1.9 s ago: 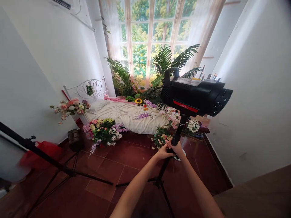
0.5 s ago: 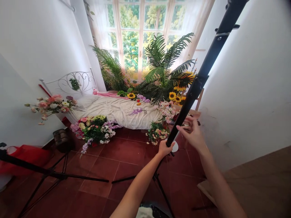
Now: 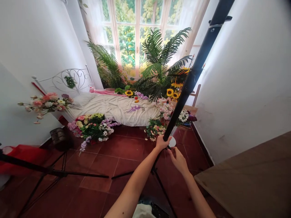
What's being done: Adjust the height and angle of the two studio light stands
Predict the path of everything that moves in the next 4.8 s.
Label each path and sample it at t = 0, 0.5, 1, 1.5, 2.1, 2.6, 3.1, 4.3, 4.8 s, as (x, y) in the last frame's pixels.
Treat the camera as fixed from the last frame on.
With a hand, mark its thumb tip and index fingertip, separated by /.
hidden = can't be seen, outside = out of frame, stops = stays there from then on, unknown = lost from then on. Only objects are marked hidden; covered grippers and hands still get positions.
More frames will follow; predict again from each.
light stand with black and red studio light: (170, 128) (169, 128) (169, 128) (169, 128) (169, 128) (169, 128) (169, 131) (77, 200) hidden
left hand: (171, 138)/(168, 143) (172, 138)/(169, 142) (172, 137)/(169, 142) (172, 138)/(169, 143) (172, 137)/(169, 143) (172, 138)/(169, 143) (167, 142)/(166, 142) outside outside

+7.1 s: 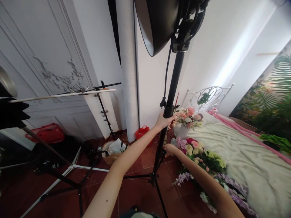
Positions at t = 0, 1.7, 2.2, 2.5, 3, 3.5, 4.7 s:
light stand with black dome reflector lamp: (169, 110) (169, 110) (169, 111) (166, 123) (161, 139) (161, 140) (160, 142)
left hand: (178, 118)/(173, 120) (176, 115)/(172, 119) (176, 118)/(173, 120) (173, 129)/(170, 131) (167, 143)/(165, 145) (166, 146)/(164, 146) (165, 146)/(163, 146)
right hand: (166, 157)/(164, 151) (163, 156)/(165, 153) (168, 157)/(165, 147) (172, 171)/(170, 159) (171, 161)/(172, 151) (164, 157)/(162, 147) (164, 155)/(162, 148)

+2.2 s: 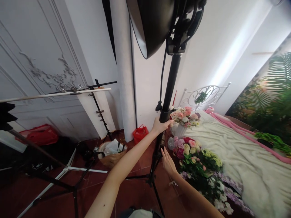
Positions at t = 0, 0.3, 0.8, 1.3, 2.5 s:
light stand with black dome reflector lamp: (165, 114) (163, 127) (158, 142) (157, 142) (156, 144)
left hand: (174, 120)/(170, 123) (170, 132)/(167, 133) (164, 146)/(162, 148) (163, 148)/(161, 149) (162, 149)/(160, 149)
right hand: (166, 160)/(162, 149) (169, 174)/(167, 161) (168, 164)/(169, 153) (162, 160)/(159, 149) (161, 157)/(159, 150)

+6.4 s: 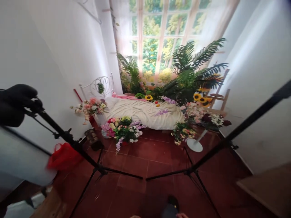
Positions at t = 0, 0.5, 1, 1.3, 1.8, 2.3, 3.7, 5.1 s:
light stand with black and red studio light: (227, 141) (227, 141) (231, 125) (231, 119) (232, 119) (239, 116) (231, 122) (222, 129)

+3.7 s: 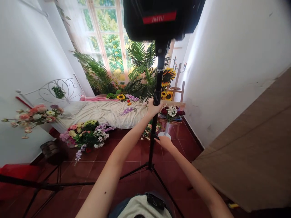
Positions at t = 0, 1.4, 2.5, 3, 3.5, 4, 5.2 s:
light stand with black and red studio light: (156, 117) (155, 123) (155, 124) (155, 124) (154, 124) (154, 124) (152, 131)
left hand: (164, 102)/(161, 105) (159, 125)/(156, 127) (158, 127)/(156, 130) (157, 127)/(155, 130) (157, 127)/(155, 129) (157, 126)/(155, 129) (140, 146)/(144, 144)

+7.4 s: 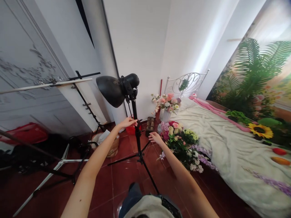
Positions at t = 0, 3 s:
light stand with black dome reflector lamp: (135, 119) (151, 122)

